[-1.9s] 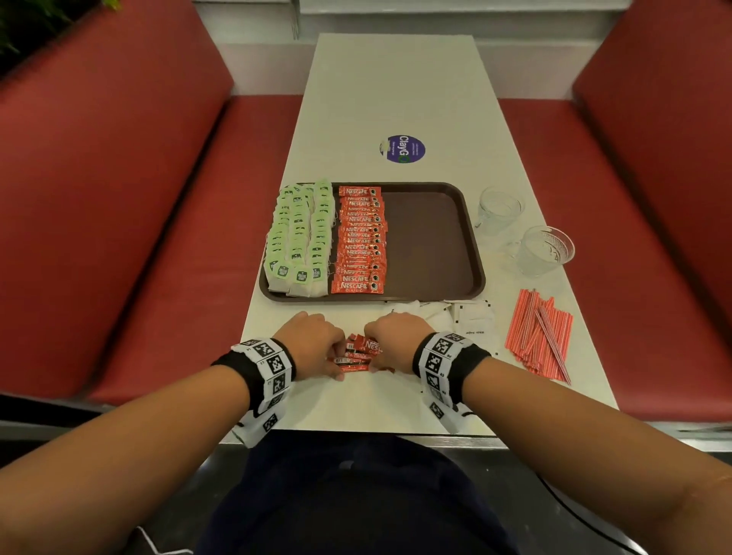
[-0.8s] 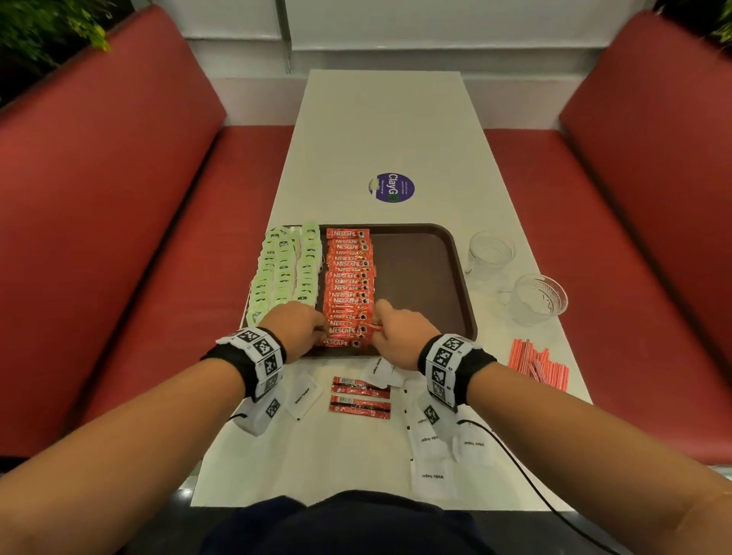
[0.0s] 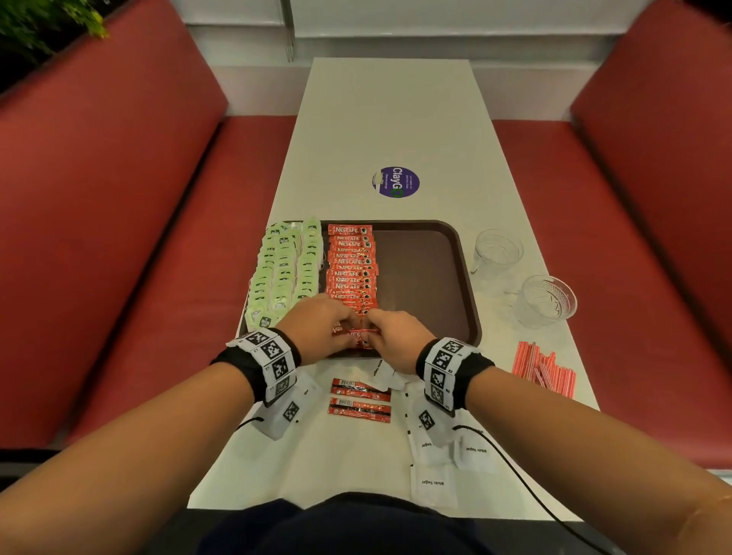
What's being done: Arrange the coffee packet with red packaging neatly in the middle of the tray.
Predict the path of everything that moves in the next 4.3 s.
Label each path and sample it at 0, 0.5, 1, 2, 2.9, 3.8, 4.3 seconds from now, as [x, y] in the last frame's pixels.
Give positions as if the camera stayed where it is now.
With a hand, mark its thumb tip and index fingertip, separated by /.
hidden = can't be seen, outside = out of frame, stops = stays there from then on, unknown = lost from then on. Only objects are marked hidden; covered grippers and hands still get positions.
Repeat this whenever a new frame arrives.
red Nescafe coffee packet: [360, 389] [360, 389] [360, 389] [356, 343] [362, 312] hidden hidden
red Nescafe coffee packet: [359, 410] [359, 410] [359, 410] [345, 363] [353, 345] stops
left hand: [356, 336]/[359, 326] [342, 334]/[338, 333] [352, 378]/[355, 369] [319, 366]/[316, 364] [341, 338]/[340, 337] [339, 336]/[338, 333] [339, 341]/[331, 336]
right hand: [363, 334]/[366, 332] [374, 335]/[386, 331] [368, 368]/[369, 356] [362, 349]/[368, 340] [380, 312]/[383, 323] [382, 333]/[379, 332] [381, 341]/[378, 336]

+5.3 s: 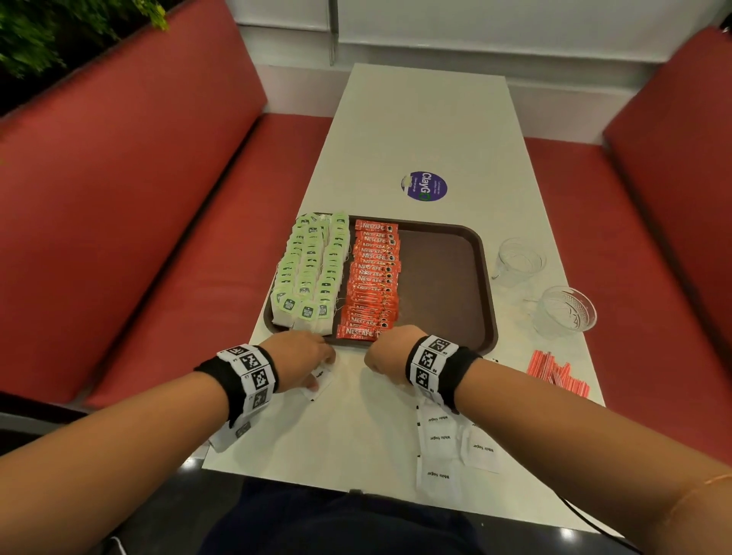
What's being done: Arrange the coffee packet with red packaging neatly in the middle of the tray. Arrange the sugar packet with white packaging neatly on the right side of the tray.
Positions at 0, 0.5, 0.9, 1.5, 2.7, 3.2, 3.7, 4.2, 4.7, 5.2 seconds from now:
white sugar packet: [317, 377] [324, 376] [365, 312] [411, 282] [426, 251] [427, 242] [425, 238] hidden hidden hidden
white sugar packet: hidden hidden [394, 320] [440, 285] [459, 259] [457, 262] [453, 256] [420, 246] stops
left hand: [320, 384]/[332, 358] [324, 359]/[327, 360] [358, 297]/[355, 296] [410, 269]/[411, 269] [417, 228]/[420, 227] [425, 241]/[411, 234] [455, 217]/[438, 227] [417, 234]/[412, 232] [419, 229]/[415, 223] [411, 354]/[423, 359]
right hand: [391, 360]/[386, 363] [365, 376]/[367, 363] [378, 316]/[383, 308] [427, 275]/[429, 288] [467, 250]/[470, 244] [468, 253]/[464, 242] [464, 247]/[464, 241] [447, 283]/[448, 273] [442, 361]/[442, 348] [438, 356]/[435, 360]

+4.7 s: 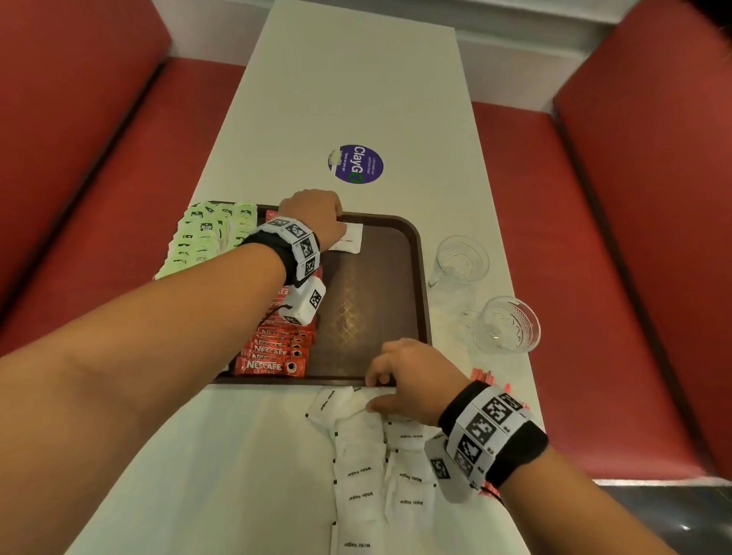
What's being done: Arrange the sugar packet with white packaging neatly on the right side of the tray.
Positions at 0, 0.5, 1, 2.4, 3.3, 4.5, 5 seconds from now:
white sugar packet: [327, 405] [326, 408] [324, 407] [354, 310] [341, 244] [350, 240] hidden
white sugar packet: hidden hidden hidden [390, 348] [379, 297] [361, 270] [346, 251]
left hand: [342, 225]/[338, 216] [326, 394]/[342, 395] [317, 424]/[314, 399] [346, 303]/[344, 299] [332, 243]/[318, 231] [346, 266]/[340, 247] [335, 247]/[325, 235]
right hand: [362, 403]/[364, 383] [359, 394]/[356, 396] [359, 398]/[360, 398] [373, 312]/[362, 323] [356, 320]/[374, 293] [376, 280]/[375, 276] [397, 280]/[390, 277]

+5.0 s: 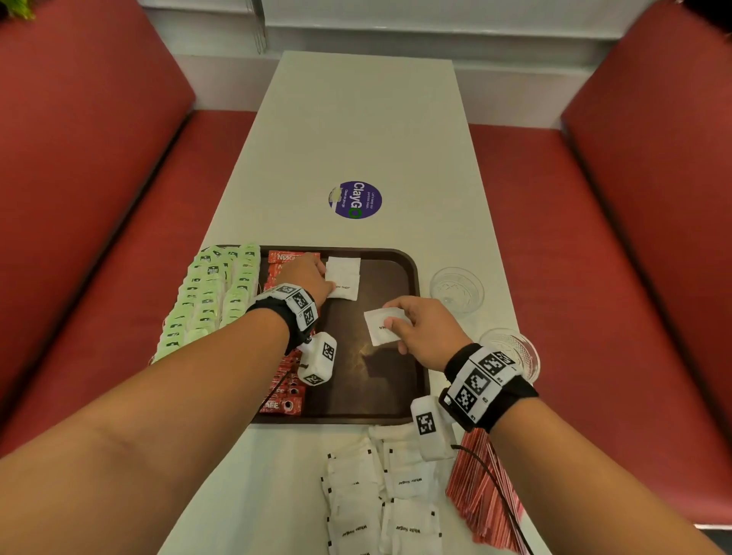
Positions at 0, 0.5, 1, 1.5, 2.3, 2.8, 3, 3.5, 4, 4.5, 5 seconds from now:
white sugar packet: [384, 325] [379, 319] [341, 297] [341, 302] [341, 302] [341, 302] [341, 302] hidden hidden hidden hidden
white sugar packet: hidden hidden hidden hidden [368, 470] [359, 415] [362, 391] [351, 315] [343, 300] hidden hidden
white sugar packet: hidden hidden hidden hidden [408, 480] [408, 428] [402, 414] [387, 350] [379, 333] [360, 303] [339, 311]
left hand: [332, 283]/[323, 272] [369, 318]/[363, 319] [332, 291]/[316, 298] [358, 333]/[346, 336] [374, 500]/[361, 473] [350, 411]/[360, 402] [349, 392]/[362, 384] [336, 309]/[334, 313] [328, 298]/[317, 293] [354, 289]/[347, 291] [333, 306]/[322, 283]
right hand: [388, 317]/[381, 314] [383, 312]/[387, 317] [382, 396]/[380, 384] [393, 460]/[394, 437] [409, 467]/[414, 455] [404, 429]/[385, 392] [368, 408]/[370, 390] [379, 348]/[375, 333] [377, 322]/[384, 330] [366, 301]/[369, 301] [361, 320]/[364, 301]

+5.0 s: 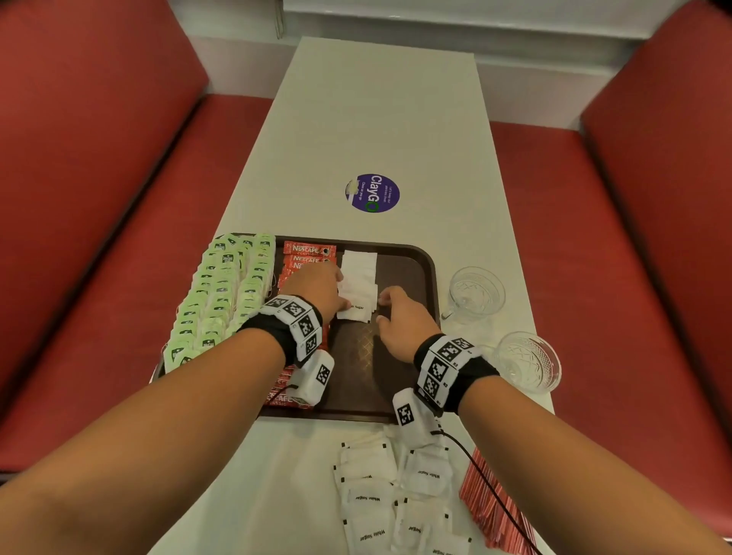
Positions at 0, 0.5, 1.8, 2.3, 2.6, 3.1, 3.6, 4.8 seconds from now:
white sugar packet: [357, 307] [359, 309] [365, 344] [365, 344] [365, 344] hidden hidden hidden
white sugar packet: hidden hidden [386, 466] [388, 432] [390, 406] [356, 322] [359, 313] hidden
white sugar packet: hidden hidden [424, 486] [432, 468] [431, 428] [412, 365] [400, 360] [367, 333]
left hand: [349, 301]/[339, 277] [356, 299]/[344, 283] [380, 496]/[374, 488] [383, 441]/[396, 434] [381, 410]/[385, 407] [348, 319]/[340, 304] [353, 309]/[340, 293] [366, 326]/[353, 306]
right hand: [378, 316]/[381, 297] [373, 336]/[381, 317] [426, 463]/[430, 459] [399, 451]/[401, 429] [399, 406]/[401, 401] [413, 351]/[413, 367] [406, 336]/[409, 344] [414, 476]/[424, 440]

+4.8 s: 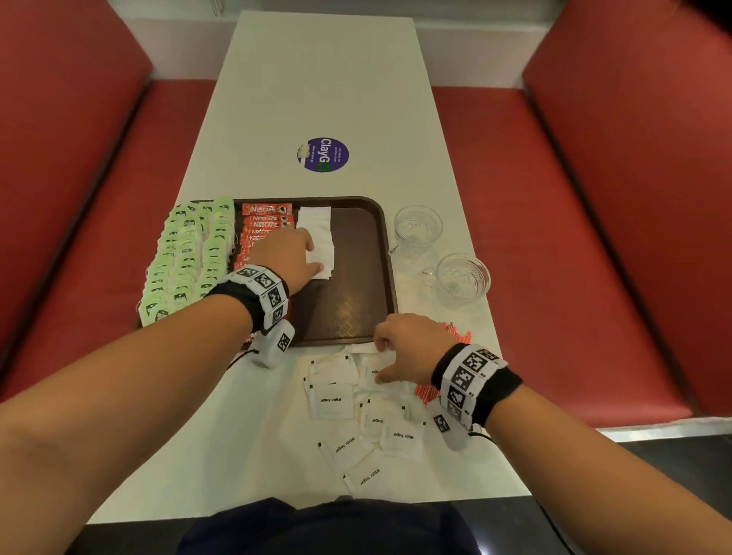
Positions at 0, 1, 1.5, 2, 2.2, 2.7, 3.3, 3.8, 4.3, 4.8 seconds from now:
white sugar packet: hidden [349, 377] [325, 318] [314, 279] [313, 276] [319, 271] hidden hidden hidden hidden
white sugar packet: [375, 368] [364, 357] [359, 319] [357, 280] [350, 282] [346, 277] [326, 264] [318, 276] stops
left hand: [323, 265]/[309, 249] [336, 395]/[339, 387] [322, 320]/[324, 314] [308, 279]/[304, 273] [309, 272]/[298, 255] [313, 267]/[296, 248] [321, 259]/[319, 256] [316, 269]/[305, 258] [322, 278]/[322, 267] [340, 304]/[334, 298]
right hand: [373, 378]/[380, 351] [379, 357]/[369, 346] [348, 328]/[346, 309] [346, 280]/[345, 271] [358, 273]/[360, 277] [352, 270]/[347, 267] [342, 270]/[348, 261] [368, 363]/[376, 336] [374, 362]/[380, 349] [377, 352]/[374, 336]

